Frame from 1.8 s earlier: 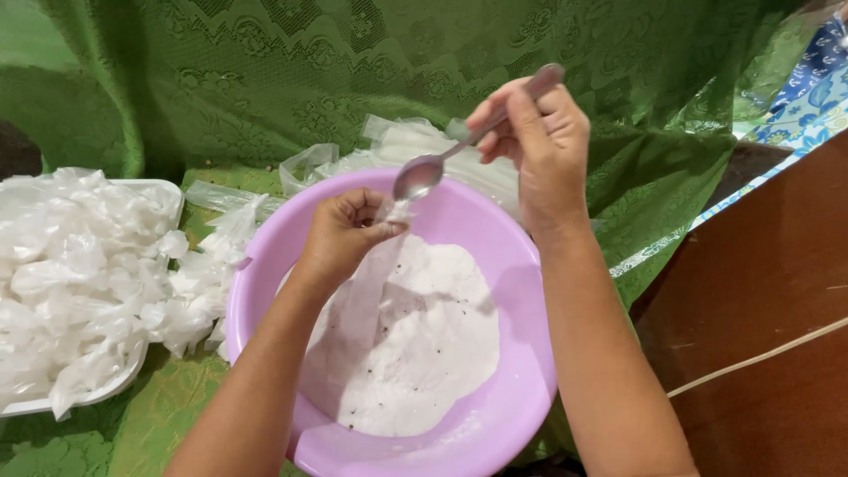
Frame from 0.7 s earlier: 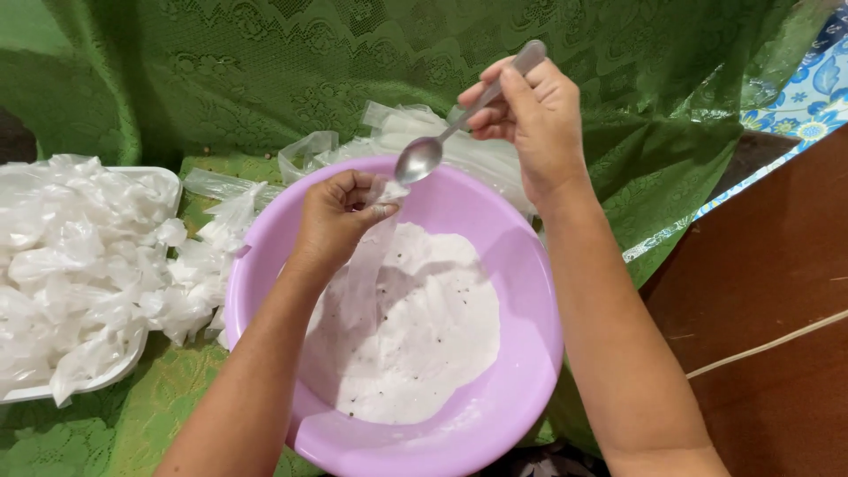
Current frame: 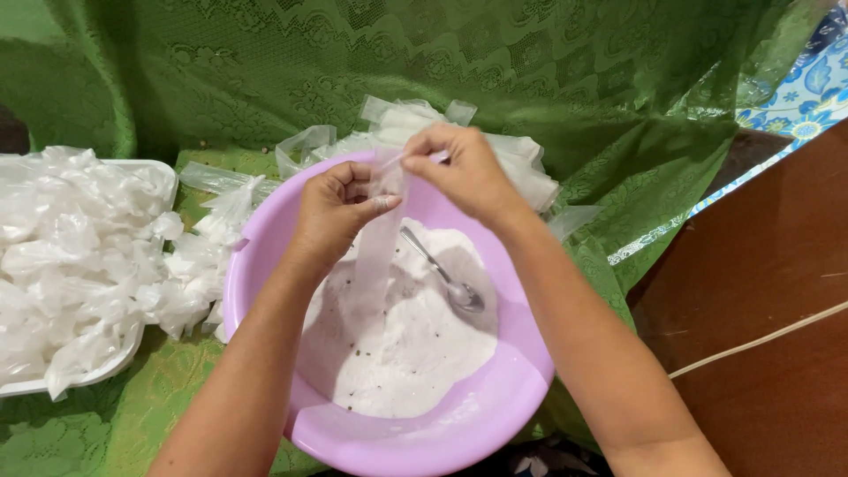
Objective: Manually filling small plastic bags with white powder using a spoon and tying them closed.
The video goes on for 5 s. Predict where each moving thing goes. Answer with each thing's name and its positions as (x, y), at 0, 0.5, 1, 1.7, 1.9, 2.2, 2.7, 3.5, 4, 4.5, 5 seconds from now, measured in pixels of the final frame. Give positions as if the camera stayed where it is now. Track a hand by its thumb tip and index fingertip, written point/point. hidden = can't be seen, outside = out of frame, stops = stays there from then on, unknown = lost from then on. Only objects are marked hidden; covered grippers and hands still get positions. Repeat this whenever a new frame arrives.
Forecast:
metal spoon: (444, 274) (444, 274) (444, 274) (443, 245) (448, 215) (444, 219) (506, 139) (501, 94) (485, 98) (453, 268) (510, 128)
small clear plastic bag: (378, 238) (410, 203) (393, 196) (365, 191) (375, 199) (382, 203) (394, 212) stops
left hand: (403, 203)/(389, 172) (420, 226)/(407, 186) (400, 206)/(398, 202) (364, 177)/(369, 178) (382, 185)/(385, 174) (385, 190)/(382, 165) (395, 206)/(400, 190) (404, 198)/(384, 142) (399, 200)/(383, 140) (398, 194)/(386, 140) (404, 201)/(390, 152)
right hand: (405, 172)/(402, 165) (432, 137)/(434, 138) (428, 159)/(421, 168) (429, 214)/(432, 202) (460, 175)/(456, 182) (464, 182)/(458, 187) (553, 101)/(542, 105) (557, 39)/(552, 36) (545, 3)/(526, 37) (454, 227)/(448, 228) (563, 82)/(549, 91)

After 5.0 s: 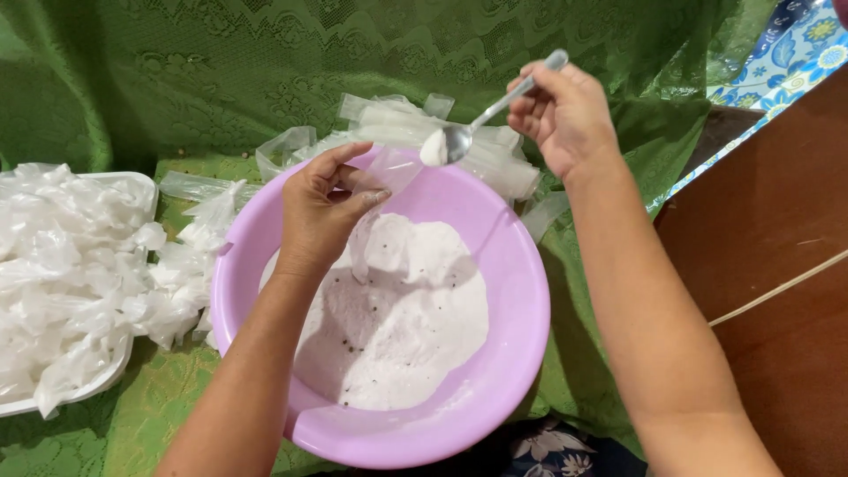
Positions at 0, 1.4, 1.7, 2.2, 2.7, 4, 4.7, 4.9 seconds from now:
metal spoon: (486, 117) (433, 273) stops
small clear plastic bag: (375, 205) (369, 201) (399, 176) (446, 180) (413, 140) (353, 188) (398, 195) (379, 179)
left hand: (386, 195)/(370, 147) (376, 180)/(356, 133) (348, 155)/(362, 147) (365, 205)/(378, 170) (416, 136)/(427, 162) (355, 148)/(353, 158) (399, 203)/(401, 188) (378, 185)/(382, 179)
right hand: (535, 69)/(522, 78) (390, 148)/(387, 148) (425, 107)/(428, 112) (445, 102)/(444, 108) (430, 97)/(426, 101) (369, 212)/(365, 212) (407, 168)/(416, 179) (413, 162)/(423, 147)

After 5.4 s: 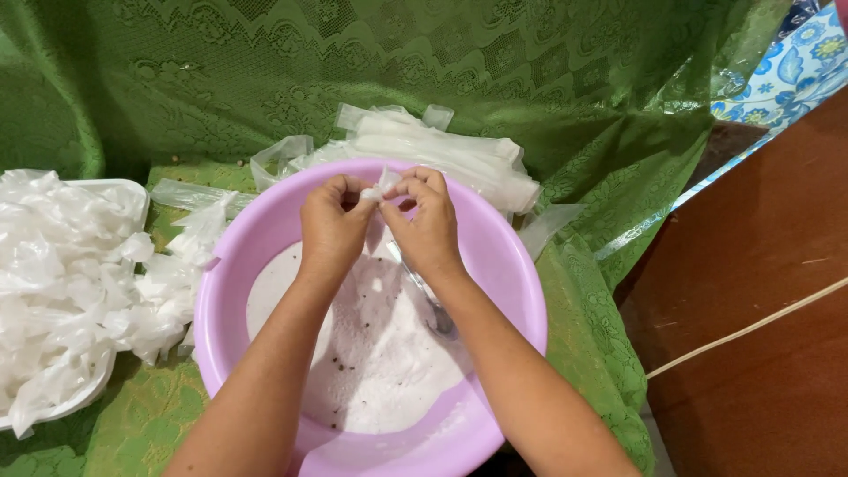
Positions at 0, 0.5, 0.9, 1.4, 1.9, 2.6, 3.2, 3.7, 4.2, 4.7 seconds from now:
metal spoon: (429, 299) (429, 299) (429, 299) (429, 299) (429, 299) (429, 299) (426, 246) (424, 251) (478, 155) (474, 126)
small clear plastic bag: (375, 196) (379, 204) (391, 204) (188, 156) (140, 202) stops
small clear plastic bag: hidden hidden hidden hidden hidden (356, 218) (370, 240) (362, 264) (352, 237) (348, 250)
left hand: (376, 195)/(375, 193) (378, 188)/(389, 203) (396, 219)/(386, 209) (197, 146)/(194, 189) (330, 204)/(309, 178) (373, 195)/(373, 189) (365, 179)/(368, 180) (351, 199)/(365, 192) (364, 183)/(371, 207) (384, 203)/(381, 193)
right hand: (384, 206)/(386, 200) (386, 207)/(390, 199) (408, 195)/(408, 197) (378, 238)/(378, 236) (495, 189)/(489, 184) (411, 257)/(409, 253) (416, 200)/(413, 209) (434, 198)/(432, 204) (532, 121)/(527, 118) (530, 83)/(524, 80)

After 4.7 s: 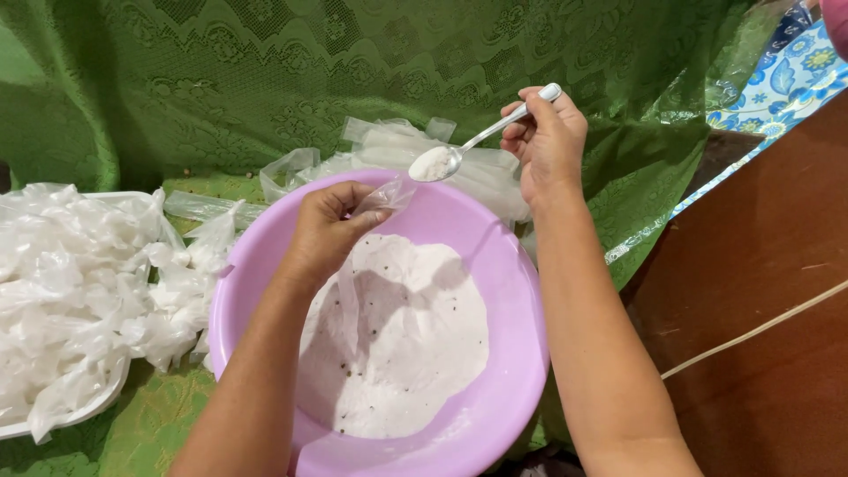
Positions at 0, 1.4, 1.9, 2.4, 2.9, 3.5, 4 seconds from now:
metal spoon: (477, 139) (444, 206) (429, 145) (430, 312) stops
small clear plastic bag: (355, 258) (369, 270) (374, 264) (373, 261) (379, 262) (389, 207) (405, 245)
left hand: (390, 213)/(387, 203) (391, 217)/(387, 202) (395, 222)/(395, 214) (394, 213)/(393, 206) (396, 223)/(392, 213) (406, 242)/(404, 231) (368, 267)/(368, 208)
right hand: (529, 97)/(523, 94) (473, 158)/(467, 161) (477, 73)/(463, 77) (398, 197)/(392, 184) (400, 170)/(400, 166) (405, 171)/(415, 178) (430, 180)/(434, 191)

